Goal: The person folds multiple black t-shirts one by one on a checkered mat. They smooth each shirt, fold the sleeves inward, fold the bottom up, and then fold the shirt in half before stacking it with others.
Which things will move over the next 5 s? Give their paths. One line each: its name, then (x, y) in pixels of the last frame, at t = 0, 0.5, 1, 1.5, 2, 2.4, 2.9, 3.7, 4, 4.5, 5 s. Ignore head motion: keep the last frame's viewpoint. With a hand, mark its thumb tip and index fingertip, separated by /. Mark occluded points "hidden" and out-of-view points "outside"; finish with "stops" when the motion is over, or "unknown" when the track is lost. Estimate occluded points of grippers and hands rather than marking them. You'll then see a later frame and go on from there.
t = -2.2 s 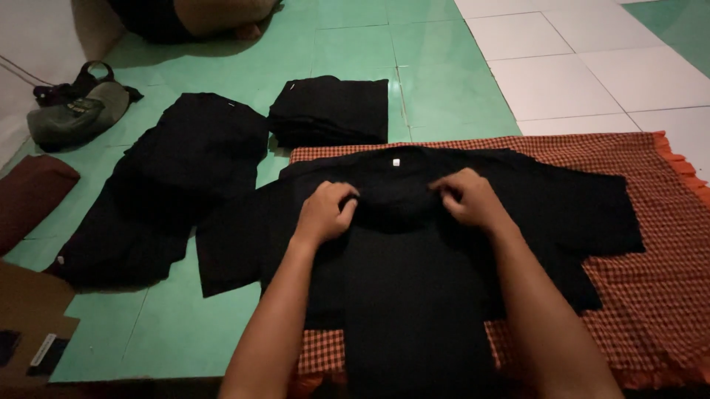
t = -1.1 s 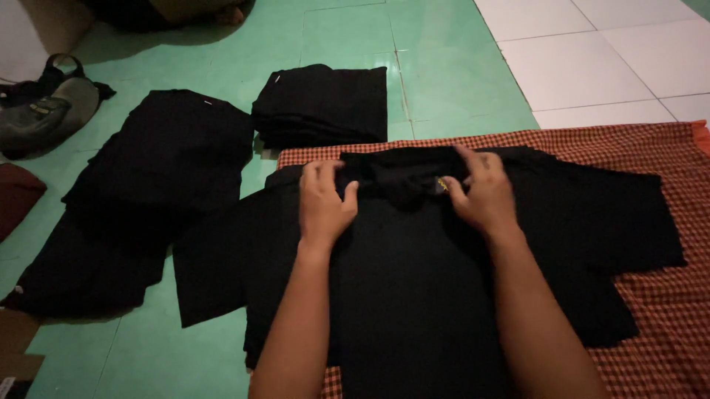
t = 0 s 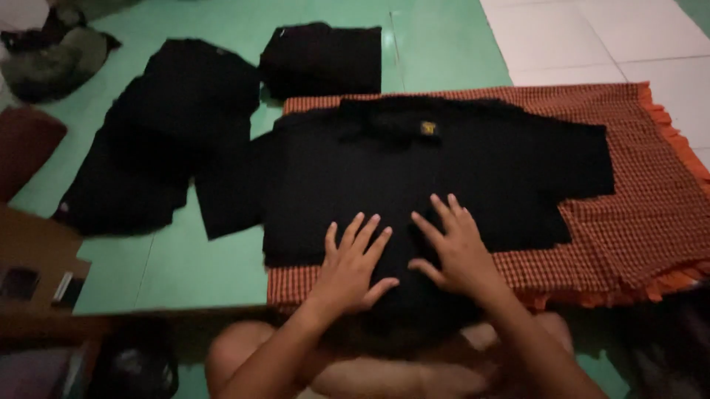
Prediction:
black t-shirt: (402, 222) (404, 237) (404, 241) (403, 238) (402, 230) (399, 222) (402, 217) (406, 221) (411, 227) (383, 226) (369, 229)
left hand: (398, 283)/(389, 230) (381, 309)/(398, 281) (380, 326)/(399, 304) (401, 335)/(393, 302) (344, 151)/(332, 137) (348, 126)/(336, 125) (344, 106)/(336, 105) (405, 274)/(387, 244) (404, 284)/(385, 249) (308, 228)/(307, 227) (262, 244)/(259, 237)
right hand: (411, 265)/(413, 215) (433, 309)/(403, 274) (438, 321)/(407, 300) (421, 337)/(405, 297) (433, 176)/(437, 161) (426, 126)/(441, 120) (439, 102)/(447, 99) (418, 240)/(428, 225) (395, 236)/(403, 232) (399, 257)/(401, 229) (458, 246)/(462, 233)

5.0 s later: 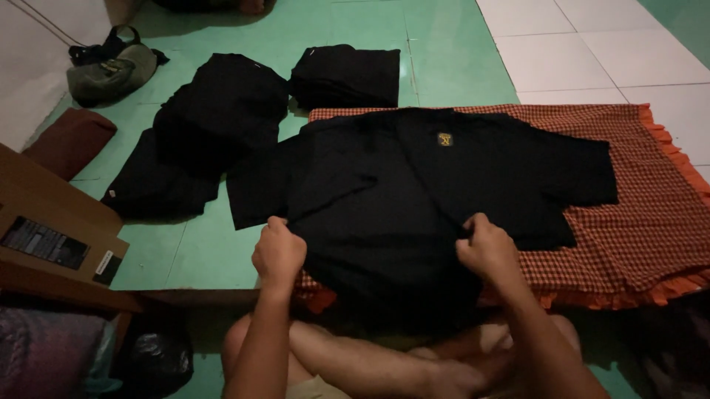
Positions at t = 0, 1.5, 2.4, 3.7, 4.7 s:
black t-shirt: (383, 222) (403, 217) (421, 215) (405, 213) (405, 219)
left hand: (284, 231)/(281, 225) (297, 129)/(308, 122) (390, 126)/(389, 117) (349, 161)/(334, 142) (384, 321)/(379, 320)
right hand: (465, 240)/(470, 229) (521, 134)/(516, 120) (507, 129)/(507, 116) (496, 178)/(495, 169) (456, 296)/(450, 301)

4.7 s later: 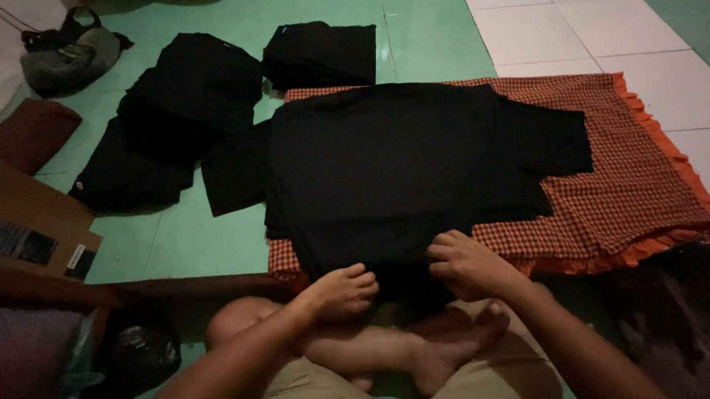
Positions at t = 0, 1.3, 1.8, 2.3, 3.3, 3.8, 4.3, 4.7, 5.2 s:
black t-shirt: (386, 199) (383, 185) (384, 180) (385, 184) (384, 193) stops
left hand: (369, 302)/(364, 302) (346, 244)/(348, 212) (361, 245)/(354, 228) (349, 256)/(348, 248) (360, 305)/(356, 300) (354, 255)/(348, 242) (349, 249)/(352, 240) stops
right hand: (439, 273)/(433, 278) (447, 223)/(432, 207) (457, 239)/(455, 229) (431, 285)/(451, 296) (409, 257)/(421, 248) (413, 271)/(431, 268) (378, 302)/(369, 262) (365, 311)/(397, 301) (366, 300)/(369, 273)

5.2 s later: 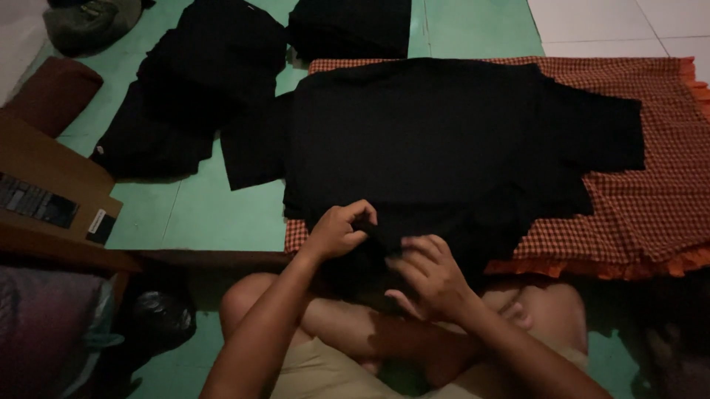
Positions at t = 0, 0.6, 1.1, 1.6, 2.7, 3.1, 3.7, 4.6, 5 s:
left hand: (364, 233)/(374, 221) (357, 224)/(367, 214) (388, 247)/(413, 213) (440, 237)/(450, 227) (351, 226)/(341, 219) (359, 198)/(348, 198) (358, 199)/(344, 198) (358, 199)/(345, 200) (361, 212)/(347, 202)
right hand: (385, 291)/(390, 263) (470, 276)/(466, 259) (463, 247)/(453, 228) (457, 253)/(452, 232) (498, 235)/(487, 216) (463, 202)/(491, 168) (416, 244)/(450, 188) (446, 267)/(470, 220) (471, 230)/(480, 196)

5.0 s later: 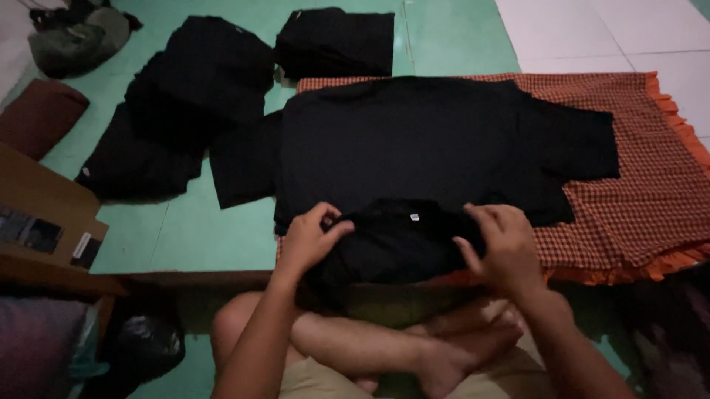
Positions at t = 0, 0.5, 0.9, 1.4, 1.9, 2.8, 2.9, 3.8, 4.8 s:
black t-shirt: (399, 186) (400, 195) (402, 213) (407, 211) (406, 190) (407, 186) (406, 184) (409, 183) (409, 167)
left hand: (352, 225)/(337, 216) (286, 260)/(298, 253) (288, 299)/(266, 276) (285, 268)/(288, 254) (319, 163)/(301, 160) (260, 173)/(250, 184) (261, 158)/(250, 165) (321, 160)/(305, 165) (327, 89)/(319, 92)
right hand: (460, 239)/(467, 206) (516, 240)/(514, 228) (525, 317)/(541, 300) (556, 269)/(561, 277) (496, 157)/(506, 151) (575, 171)/(580, 178) (577, 154)/(584, 156) (497, 148)/(508, 162) (473, 85)/(477, 84)

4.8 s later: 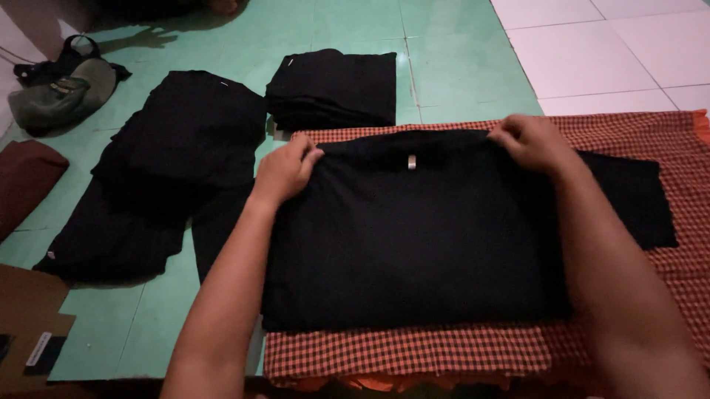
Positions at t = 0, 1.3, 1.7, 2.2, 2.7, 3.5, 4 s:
left hand: (321, 152)/(313, 153) (247, 204)/(239, 199) (237, 199)/(227, 196) (222, 189)/(179, 177) (291, 286)/(283, 286) (227, 281)/(226, 257) (225, 284)/(223, 277)
right hand: (490, 136)/(494, 133) (336, 173)/(342, 144) stops

